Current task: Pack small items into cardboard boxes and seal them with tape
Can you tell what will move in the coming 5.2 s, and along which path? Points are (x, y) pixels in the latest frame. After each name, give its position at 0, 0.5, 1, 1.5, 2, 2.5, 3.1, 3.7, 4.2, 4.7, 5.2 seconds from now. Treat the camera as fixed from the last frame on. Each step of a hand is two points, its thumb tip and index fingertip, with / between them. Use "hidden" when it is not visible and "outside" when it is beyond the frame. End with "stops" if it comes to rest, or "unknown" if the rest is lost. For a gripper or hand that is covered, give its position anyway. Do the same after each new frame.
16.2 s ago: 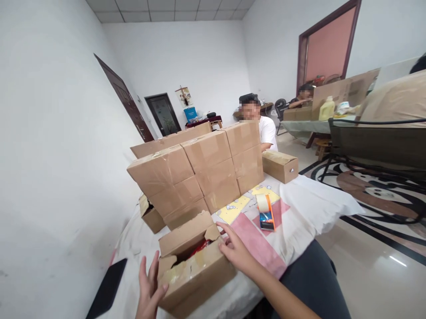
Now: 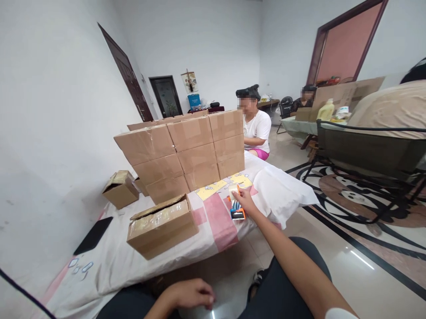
orange and blue tape dispenser: (236, 205) (230, 203) (231, 203) (231, 202) (230, 204) (229, 206) (229, 208) (228, 209) (227, 211) stops
left hand: (211, 292)/(212, 300) (234, 204)/(236, 213) (235, 218)/(239, 226) (231, 222)/(236, 231) (231, 223)/(236, 233) (230, 224)/(236, 234) (231, 227)/(234, 235) (230, 228)/(233, 235) (231, 229)/(233, 235) (228, 228)/(233, 235) (223, 229)/(231, 235)

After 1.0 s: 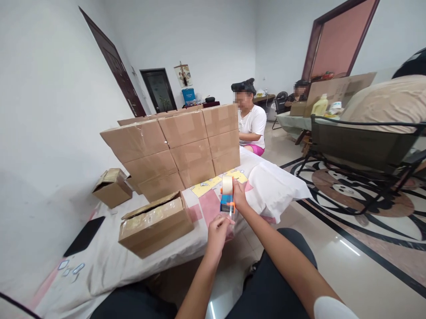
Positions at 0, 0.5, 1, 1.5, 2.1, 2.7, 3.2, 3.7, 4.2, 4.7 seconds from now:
orange and blue tape dispenser: (225, 200) (225, 199) (225, 201) (224, 203) (223, 205) (223, 207) (222, 208) (221, 208) (219, 209) (214, 208)
left hand: (230, 214)/(234, 223) (226, 219)/(231, 228) (226, 220)/(231, 230) (225, 221)/(231, 230) (225, 223)/(229, 231) (225, 225)/(228, 231) (226, 226)/(228, 231) (222, 225)/(228, 231) (218, 226)/(226, 232) (212, 227)/(222, 232)

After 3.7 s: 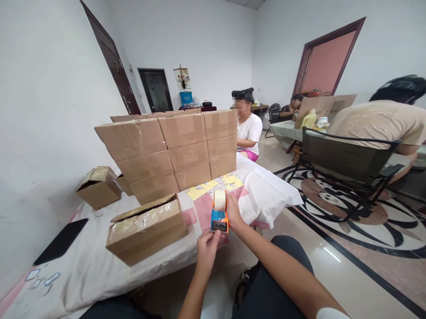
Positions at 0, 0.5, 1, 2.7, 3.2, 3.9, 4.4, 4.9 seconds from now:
orange and blue tape dispenser: (220, 212) (218, 213) (215, 211) hidden (230, 198) stops
strip of clear tape: hidden hidden hidden hidden (193, 239) (194, 228) (189, 238) (187, 238)
left hand: (220, 230)/(224, 236) (215, 231)/(222, 237) (210, 231)/(219, 237) (197, 243)/(201, 243) (197, 240)/(200, 234) (194, 239)/(196, 230) (192, 239)/(195, 231) (193, 238)/(190, 226)

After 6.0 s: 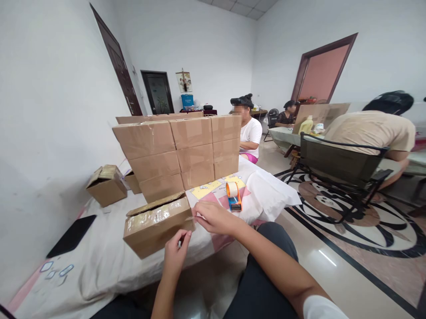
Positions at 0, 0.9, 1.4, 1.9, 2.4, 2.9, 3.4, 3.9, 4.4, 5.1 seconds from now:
strip of clear tape: (188, 224) (166, 229) (159, 228) (162, 215) (167, 201) (169, 203) (174, 204) (179, 201) (179, 200) (182, 199)
left hand: (191, 233)/(190, 240) (172, 236)/(173, 242) (161, 240)/(162, 242) (150, 235)/(152, 235) (152, 233)/(154, 213) (152, 234)/(153, 213) (176, 229)/(181, 211) (178, 230)/(181, 212) (179, 222)/(180, 206) (178, 218)/(179, 212)
right hand: (196, 218)/(196, 220) (172, 222)/(170, 224) (164, 222)/(163, 223) (167, 205)/(164, 204) (171, 200)/(171, 190) (174, 204)/(172, 194) (175, 202)/(174, 191) (181, 197)/(186, 187) (179, 201)/(183, 193) (182, 200)/(183, 193)

